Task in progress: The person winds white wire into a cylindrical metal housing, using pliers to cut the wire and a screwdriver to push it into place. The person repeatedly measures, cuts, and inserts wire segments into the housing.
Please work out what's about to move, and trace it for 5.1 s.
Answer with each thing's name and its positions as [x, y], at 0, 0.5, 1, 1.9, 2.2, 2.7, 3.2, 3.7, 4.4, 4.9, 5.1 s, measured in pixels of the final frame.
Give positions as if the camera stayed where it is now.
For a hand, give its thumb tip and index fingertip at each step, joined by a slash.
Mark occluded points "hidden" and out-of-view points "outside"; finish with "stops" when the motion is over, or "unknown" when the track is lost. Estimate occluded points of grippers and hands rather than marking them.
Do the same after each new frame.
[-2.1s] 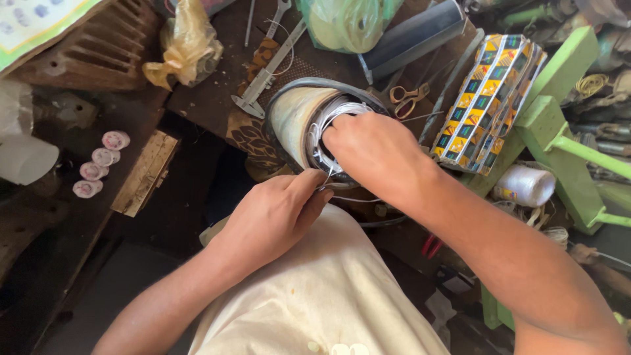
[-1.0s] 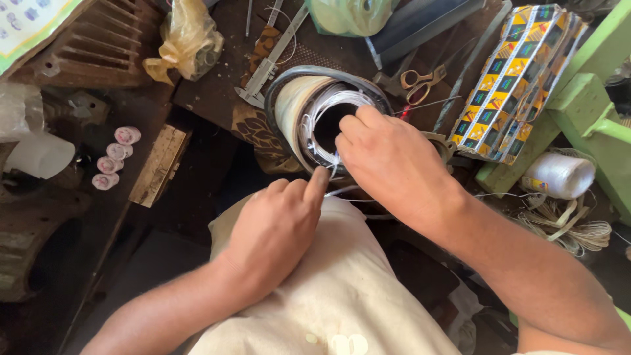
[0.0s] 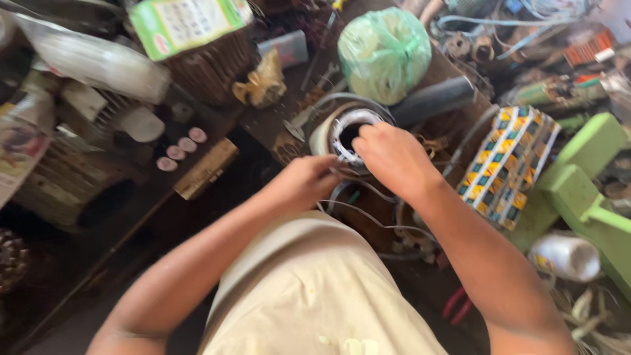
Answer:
white binding strip: [355, 187] [349, 192] [344, 194] [353, 175] [351, 172] [356, 174] [365, 185] [367, 185] [337, 190] [365, 196] [381, 243]
left hand: [340, 179]/[343, 172] [335, 185]/[332, 178] [341, 187]/[348, 181] [358, 194]/[361, 176] [356, 189]/[363, 174] [353, 188]/[363, 172] [361, 181]/[350, 184] [356, 177]/[349, 173] [345, 172]/[343, 177] [354, 243]/[369, 213] [355, 306]/[371, 292]
right hand: [369, 152]/[366, 154] [376, 148]/[372, 149] [375, 153]/[373, 154] [363, 147]/[361, 148] [357, 143]/[355, 145] [357, 141]/[353, 145] [352, 141]/[351, 144] [350, 141]/[349, 139] [354, 176]/[357, 172] [354, 237]/[360, 241] [344, 324]/[355, 324]

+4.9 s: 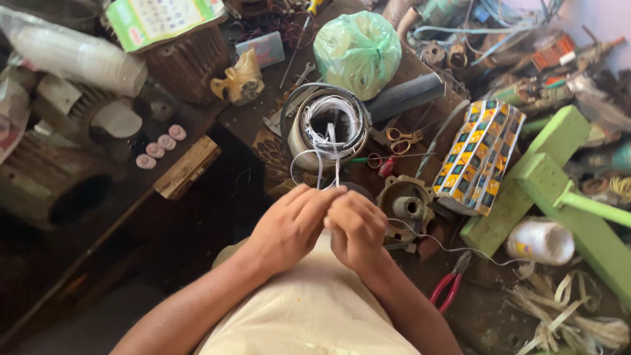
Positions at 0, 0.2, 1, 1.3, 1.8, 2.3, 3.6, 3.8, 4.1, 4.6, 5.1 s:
white binding strip: [336, 173] [349, 212] [332, 182] [328, 179] [345, 201] [362, 180] [274, 108] [270, 116] [268, 116] [360, 158] [299, 193]
left hand: [328, 221]/[339, 188] [326, 275]/[340, 258] [330, 195]/[324, 177] [302, 199]/[316, 168] [332, 133]/[313, 139] [393, 93]/[360, 106] [343, 151]/[333, 133] [336, 164]/[323, 148] [341, 157]/[326, 144] [304, 163]/[294, 156] [267, 242]/[255, 227]
right hand: [328, 215]/[332, 216] [314, 289]/[324, 287] [331, 187]/[345, 173] [328, 200]/[334, 190] [413, 297]/[390, 291] [388, 211]/[370, 193] [365, 163]/[365, 149] [356, 144]/[347, 137] [360, 145]/[351, 140] [364, 191]/[371, 172] [367, 257]/[388, 237]

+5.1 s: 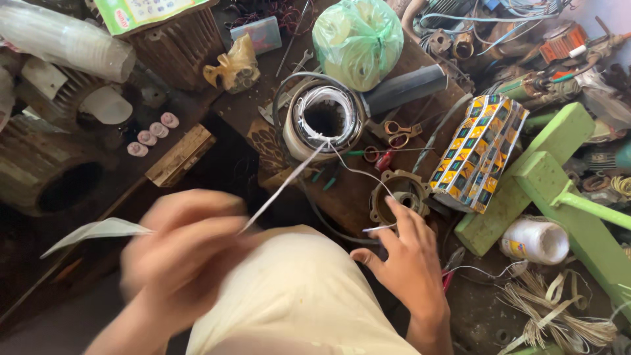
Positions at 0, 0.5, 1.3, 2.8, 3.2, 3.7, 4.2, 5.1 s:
white binding strip: [281, 189] [300, 168] [288, 157] [327, 153] [314, 155] [344, 165] [286, 164] [254, 212]
brass-handled scissors: [413, 130] [413, 130] [413, 130] [413, 130] [413, 130] [420, 127] [388, 178] [414, 153]
left hand: [247, 239]/[234, 223] [353, 197]/[346, 171] [342, 172]/[344, 173] [294, 148]/[263, 154] [232, 127]/[227, 113] [322, 171]/[328, 145] [287, 157]/[278, 157] [225, 208]/[212, 191]
right hand: [356, 253]/[378, 233] [334, 277]/[358, 266] [329, 170]/[336, 150] [394, 151]/[385, 161] [419, 121]/[411, 123] [407, 105]/[403, 109] [372, 212]/[376, 208] [389, 162]/[392, 176]

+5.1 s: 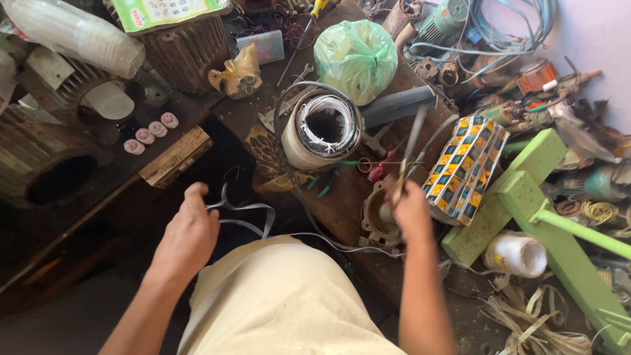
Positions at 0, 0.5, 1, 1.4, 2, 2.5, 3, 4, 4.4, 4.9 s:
white binding strip: [251, 212] [296, 211] [292, 198] [311, 198] [296, 158] [288, 156] [270, 184] [371, 194] [388, 218] [372, 254]
brass-handled scissors: [405, 166] [402, 153] stops
left hand: [222, 207]/[211, 190] [269, 160]/[274, 165] [252, 127]/[256, 132] [276, 147]/[286, 149] [275, 169]/[279, 159] [278, 176]/[279, 180] [272, 126]/[278, 136] [348, 222]/[364, 220] [363, 224]/[359, 224] [341, 243]/[352, 236]
right hand: [382, 172]/[384, 186] [328, 206]/[330, 201] [331, 265]/[330, 256] [373, 226]/[383, 208] [288, 177]/[290, 179] [278, 185]/[299, 169] [262, 212]/[261, 210] [367, 208]/[376, 198] [446, 219]/[437, 194] [417, 223]/[419, 197]

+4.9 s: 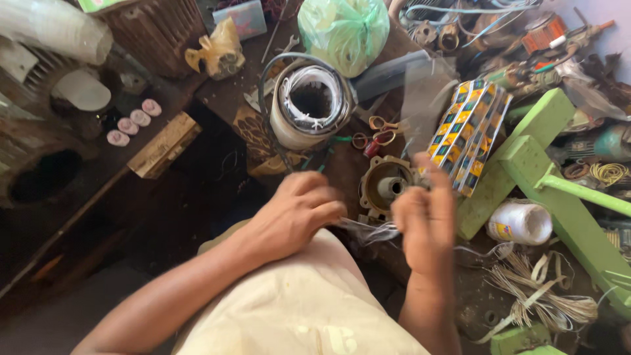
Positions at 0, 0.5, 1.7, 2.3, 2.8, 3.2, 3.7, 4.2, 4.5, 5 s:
cylindrical metal motor housing with white windings: [309, 105] [309, 105] [309, 105] [307, 98] [282, 79] [298, 87] [333, 116] [292, 126] [302, 102] [315, 112]
white binding strip: [367, 231] [356, 202] [314, 199] [393, 179] [447, 166] [460, 172] [393, 159] [305, 194] [323, 144] [324, 152]
thick black power cable: [262, 84] [262, 84] [262, 84] [422, 34] [492, 35] [488, 48] [461, 102] [496, 134] stops
left hand: [335, 222]/[346, 214] [320, 197]/[320, 186] [290, 131]/[273, 124] [356, 133]/[324, 89] [299, 131]/[290, 103] [326, 130]/[309, 112] [337, 167]/[335, 137] [274, 174]/[285, 143] [327, 150]/[313, 125] [320, 159]/[325, 122]
right hand: [414, 196]/[414, 168] [383, 216]/[388, 207] [317, 199]/[340, 196] [433, 136]/[453, 107] [492, 115]/[502, 96] [506, 142]/[527, 123] [444, 107]/[460, 96] [315, 162]/[303, 143] [353, 120]/[326, 109] [340, 144]/[321, 124]

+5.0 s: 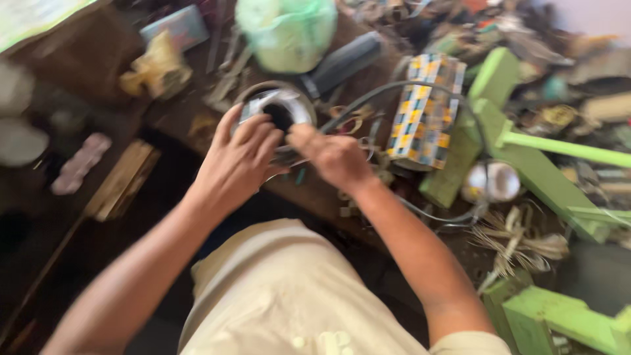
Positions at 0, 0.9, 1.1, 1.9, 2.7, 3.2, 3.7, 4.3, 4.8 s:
cylindrical metal motor housing with white windings: [274, 118] [279, 131] [292, 136] [274, 132] stops
white binding strip: [292, 156] [297, 174] [312, 193] [353, 203] [248, 225] [335, 235] [318, 227] [243, 206] [340, 160]
brass-handled scissors: [359, 114] [359, 114] [359, 114] [359, 114] [370, 115] [368, 125] [450, 274] [444, 237] [468, 240]
left hand: [289, 165]/[287, 128] [293, 153]/[297, 132] [301, 159]/[298, 131] [349, 217]/[348, 179] [214, 213]/[227, 206] [211, 217]/[225, 188] [199, 226]/[216, 191] [232, 236]/[247, 194] [342, 228]/[356, 211]
right hand: [307, 145]/[283, 129] [315, 145]/[287, 123] [312, 181]/[322, 156] [361, 233]/[369, 221] [348, 108]/[355, 97] [375, 102]/[363, 113] [451, 268]/[436, 279] [428, 233]/[432, 242] [365, 191]/[356, 183]

